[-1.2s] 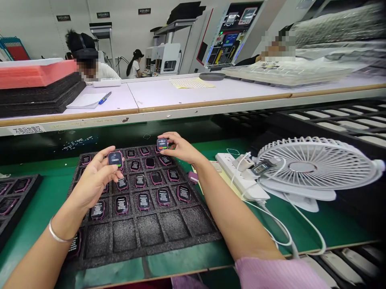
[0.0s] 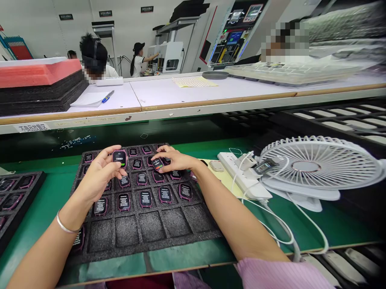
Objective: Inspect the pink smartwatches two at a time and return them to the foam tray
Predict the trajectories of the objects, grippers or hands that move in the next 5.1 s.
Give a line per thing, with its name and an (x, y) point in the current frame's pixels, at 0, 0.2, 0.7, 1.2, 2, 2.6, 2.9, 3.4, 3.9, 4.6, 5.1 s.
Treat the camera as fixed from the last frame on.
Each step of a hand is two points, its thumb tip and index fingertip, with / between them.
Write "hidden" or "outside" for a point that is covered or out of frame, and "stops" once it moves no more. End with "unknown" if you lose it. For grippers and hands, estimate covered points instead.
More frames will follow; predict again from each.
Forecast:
pink smartwatch: (119, 158) (121, 159) (124, 160) (124, 161) (125, 164) (118, 161) (114, 169) (112, 170) (111, 171) (105, 167) (105, 167)
pink smartwatch: (158, 164) (161, 163) (161, 163) (161, 163) (161, 163) (161, 163) (161, 163) (161, 163) (161, 164) (144, 165) (137, 172)
left hand: (124, 162)/(121, 147) (125, 163)/(122, 148) (127, 162)/(124, 150) (128, 163)/(125, 152) (128, 164)/(126, 154) (125, 169)/(119, 157) (117, 175)/(114, 166) (116, 178)/(113, 165) (115, 178)/(112, 168) (136, 167)/(134, 154) (140, 173)/(138, 162)
right hand: (159, 172)/(151, 161) (161, 171)/(154, 161) (169, 156)/(165, 157) (164, 159)/(166, 163) (161, 153)/(171, 154) (162, 150)/(173, 152) (162, 150)/(172, 152) (166, 168)/(160, 158) (164, 171)/(157, 161) (145, 171)/(141, 159) (138, 178)/(132, 167)

